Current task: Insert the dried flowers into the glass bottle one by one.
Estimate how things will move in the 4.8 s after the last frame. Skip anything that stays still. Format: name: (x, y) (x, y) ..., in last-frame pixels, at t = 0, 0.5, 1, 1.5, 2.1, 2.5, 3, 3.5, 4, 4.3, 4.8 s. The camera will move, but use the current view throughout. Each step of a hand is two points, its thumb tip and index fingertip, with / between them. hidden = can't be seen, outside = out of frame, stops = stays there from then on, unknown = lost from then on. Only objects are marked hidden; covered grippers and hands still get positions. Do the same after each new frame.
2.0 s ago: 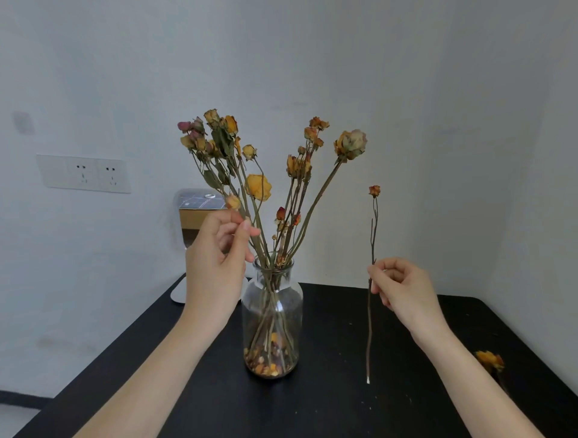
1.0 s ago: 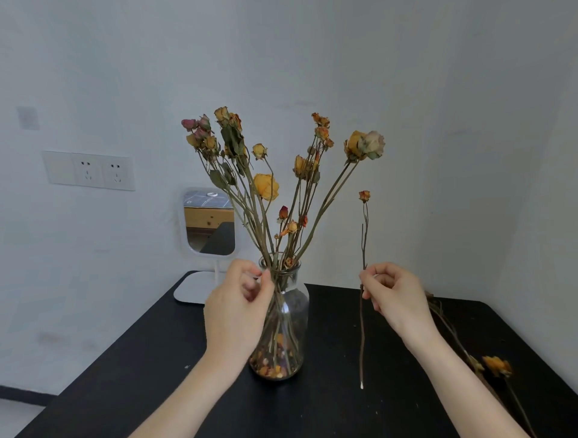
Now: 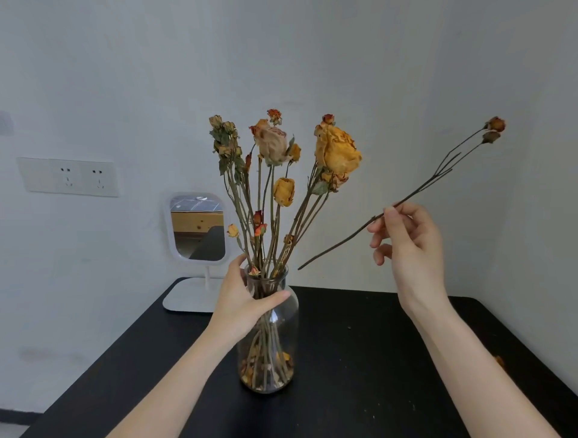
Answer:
thin forked stem with two orange buds: (402, 201) (396, 195) (378, 193) (331, 204) (295, 231) (286, 243) (280, 260) hidden hidden hidden hidden
dried stem with small tan buds: hidden hidden hidden hidden (485, 399) (485, 399) (485, 399) (485, 399) (485, 399) (485, 399) outside
long leafy stem with cream roses: (457, 352) (457, 352) (457, 352) (457, 352) (457, 352) (457, 352) (457, 352) (457, 352) (457, 352) (457, 352) (562, 391)
bunch of dried roses: (274, 194) (265, 191) stops
left hand: (291, 293)/(258, 253) (289, 294)/(260, 254) (287, 295)/(257, 254) (278, 297)/(258, 262) (285, 291)/(260, 257) (285, 292)/(262, 262) (285, 291)/(259, 259) (347, 397)/(346, 382) (459, 380)/(450, 386) (482, 378)/(474, 386) (478, 379)/(471, 386)
right hand: (389, 207)/(383, 210) (375, 206)/(370, 209) (359, 207)/(354, 210) (319, 212)/(318, 217) (284, 236)/(283, 242) (282, 242)/(283, 245) (282, 254)/(281, 255) (373, 298)/(376, 300) (518, 375)/(520, 376) (489, 379)/(497, 389) (482, 366)/(488, 383)

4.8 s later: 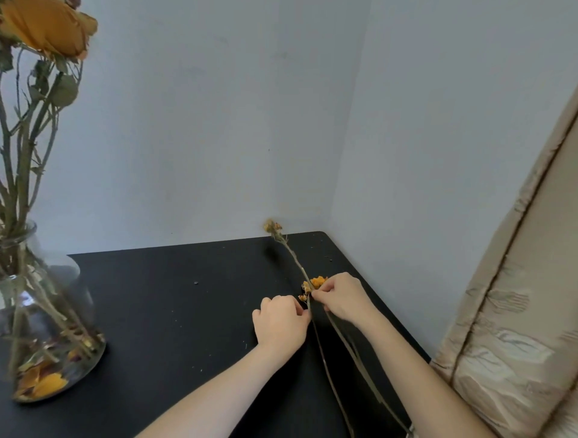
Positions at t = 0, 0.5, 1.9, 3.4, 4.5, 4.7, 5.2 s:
clear glass bottle: (41, 318) (41, 318) (41, 318) (50, 321) (46, 328) (47, 328) (43, 330)
dried stem with small tan buds: (323, 357) (274, 345) hidden outside hidden hidden hidden
long leafy stem with cream roses: (325, 307) (325, 291) (26, 214) (32, 30) outside outside outside
left hand: (307, 303)/(302, 310) (295, 300)/(292, 312) unknown
right hand: (311, 290)/(315, 304) (317, 263)/(316, 272) (167, 209)/(167, 209) (149, 142)/(133, 151) (14, 119)/outside outside outside

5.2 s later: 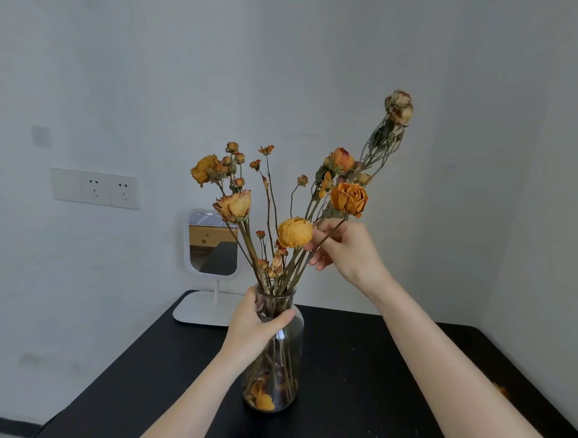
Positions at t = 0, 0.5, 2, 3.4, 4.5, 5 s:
long leafy stem with cream roses: (331, 215) (310, 236) hidden hidden hidden hidden
dried yellow rose on curved stem: (501, 391) (501, 391) (496, 392) (493, 202) (320, 228) (314, 225)
left hand: (297, 311)/(279, 285) (296, 309)/(279, 287) (289, 309)/(272, 296) (304, 305)/(272, 294) stops
right hand: (310, 231)/(307, 238) (307, 239)/(306, 242) (482, 395)/(507, 399) (418, 222)/(406, 233) (306, 243)/(317, 258) (294, 248)/(301, 254)

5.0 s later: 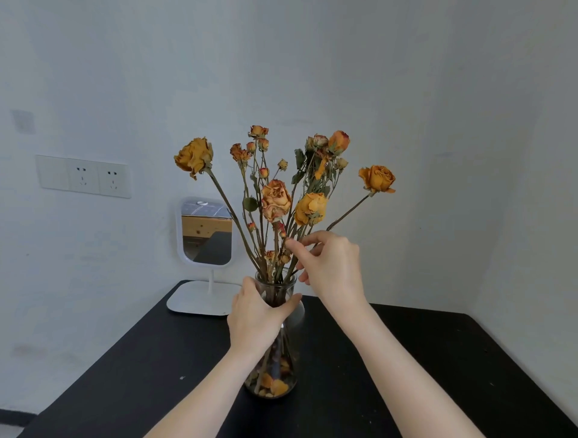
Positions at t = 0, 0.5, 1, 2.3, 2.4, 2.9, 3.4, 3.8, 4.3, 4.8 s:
clear glass bottle: (275, 343) (274, 342) (274, 343) (274, 339) (274, 339) (274, 339) (274, 339) (274, 339) (273, 334) (283, 321)
dried yellow rose on curved stem: (309, 211) (308, 228) (299, 252) (295, 258) (290, 256) (291, 260) (294, 250) (301, 238) (301, 257) (312, 246)
bunch of dried roses: (280, 200) (280, 200) (280, 200) (280, 200) (284, 200) (282, 201) (284, 191) (285, 181) (283, 197) (296, 186)
left hand: (301, 293)/(267, 285) (302, 293)/(269, 284) (297, 299)/(274, 285) (269, 274)/(268, 262) (278, 274)/(277, 269) (266, 274)/(267, 248) (270, 268)/(270, 242) (272, 259)/(274, 257) (273, 356)/(261, 301) (298, 362)/(269, 303)
right hand: (289, 236)/(296, 242) (287, 250)/(290, 258) (278, 273)/(279, 279) (286, 274)/(299, 260) (279, 274)/(283, 269) (283, 282)/(283, 256) (287, 267)/(285, 244) (282, 264)/(280, 253) (275, 312)/(278, 290) (277, 289)/(280, 274)

